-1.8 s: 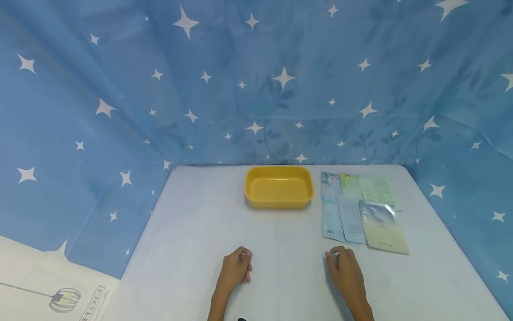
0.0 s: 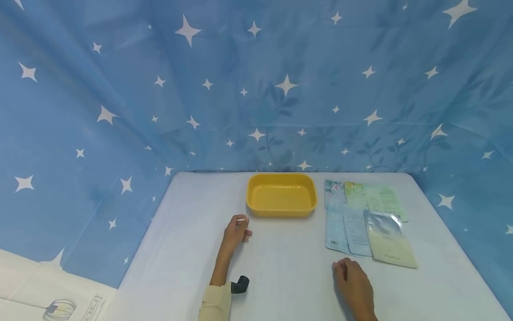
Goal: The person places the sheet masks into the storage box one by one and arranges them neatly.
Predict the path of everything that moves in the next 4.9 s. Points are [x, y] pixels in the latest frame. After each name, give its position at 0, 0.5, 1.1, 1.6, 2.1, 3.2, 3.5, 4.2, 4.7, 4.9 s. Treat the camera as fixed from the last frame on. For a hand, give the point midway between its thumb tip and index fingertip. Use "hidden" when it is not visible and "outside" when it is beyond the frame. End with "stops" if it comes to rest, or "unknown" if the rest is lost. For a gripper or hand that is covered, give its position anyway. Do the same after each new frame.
yellow plastic storage box: [281, 195] [281, 195] [282, 195] [281, 202] [278, 225] [279, 232] stops
left hand: [251, 219] [253, 213] [258, 209] [257, 220] [249, 244] [243, 247] [245, 244] stops
right hand: [343, 269] [342, 270] [342, 270] [342, 270] [344, 268] [422, 263] [422, 261] [420, 263] [431, 264] [422, 259]

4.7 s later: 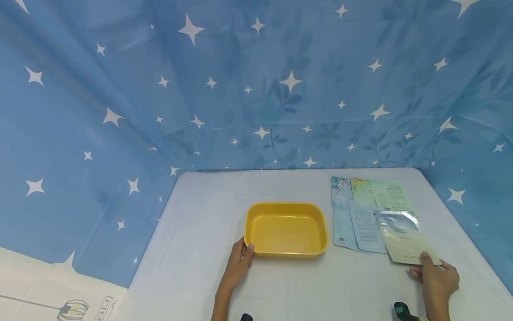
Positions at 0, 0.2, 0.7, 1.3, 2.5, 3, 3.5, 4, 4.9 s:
cream and silver sheet mask packet: [406, 237] [404, 236] [409, 237] [407, 238] [343, 222] [309, 230] [299, 232] [293, 233] [285, 235]
right hand: [441, 260] [432, 256] [437, 256] [430, 257] [372, 225] [333, 222] [319, 223] [315, 228] [312, 235]

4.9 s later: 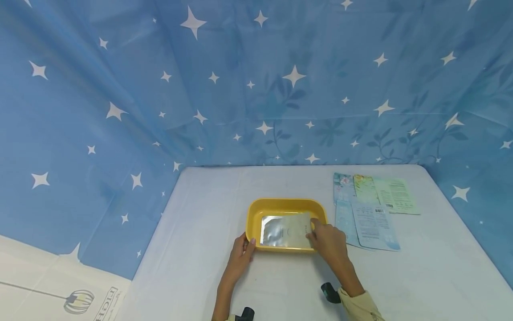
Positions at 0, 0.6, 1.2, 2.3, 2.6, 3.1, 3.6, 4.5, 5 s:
right hand: [314, 232] [315, 230] [326, 224] [378, 235] [385, 242] [401, 246] stops

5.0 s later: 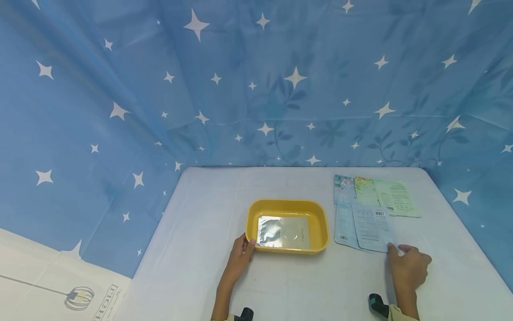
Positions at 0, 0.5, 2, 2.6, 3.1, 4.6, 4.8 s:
pale blue sheet mask packet with dark text: [374, 228] [374, 228] [376, 229] [383, 232] [388, 233] stops
right hand: [404, 250] [404, 250] [405, 250] [418, 249] [423, 249] [410, 244] [411, 243]

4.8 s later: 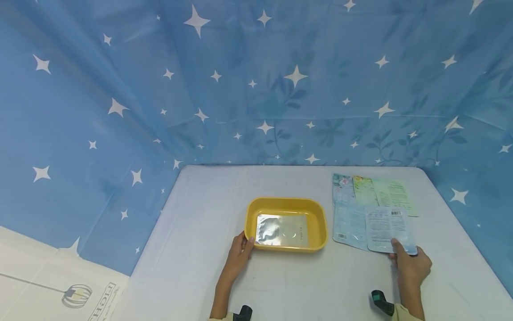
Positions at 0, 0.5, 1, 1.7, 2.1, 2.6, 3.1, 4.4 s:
pale blue sheet mask packet with dark text: [390, 231] [389, 229] [396, 220] [335, 215] [312, 226] [300, 228] [294, 228] [286, 229]
right hand: [409, 242] [408, 243] [414, 234] [364, 218] [338, 217] [325, 217] [319, 219] [310, 224]

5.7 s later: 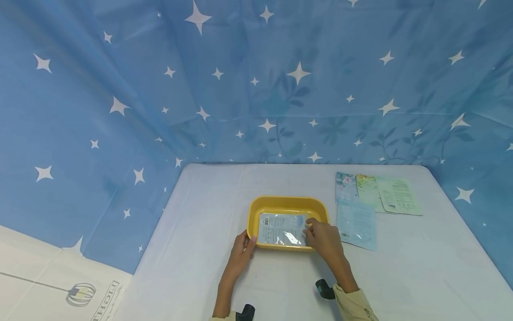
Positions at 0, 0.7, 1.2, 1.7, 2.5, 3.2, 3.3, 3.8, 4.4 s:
right hand: [311, 228] [314, 223] [341, 216] [372, 234] [375, 237] [373, 238] [373, 238] [378, 239] [387, 235]

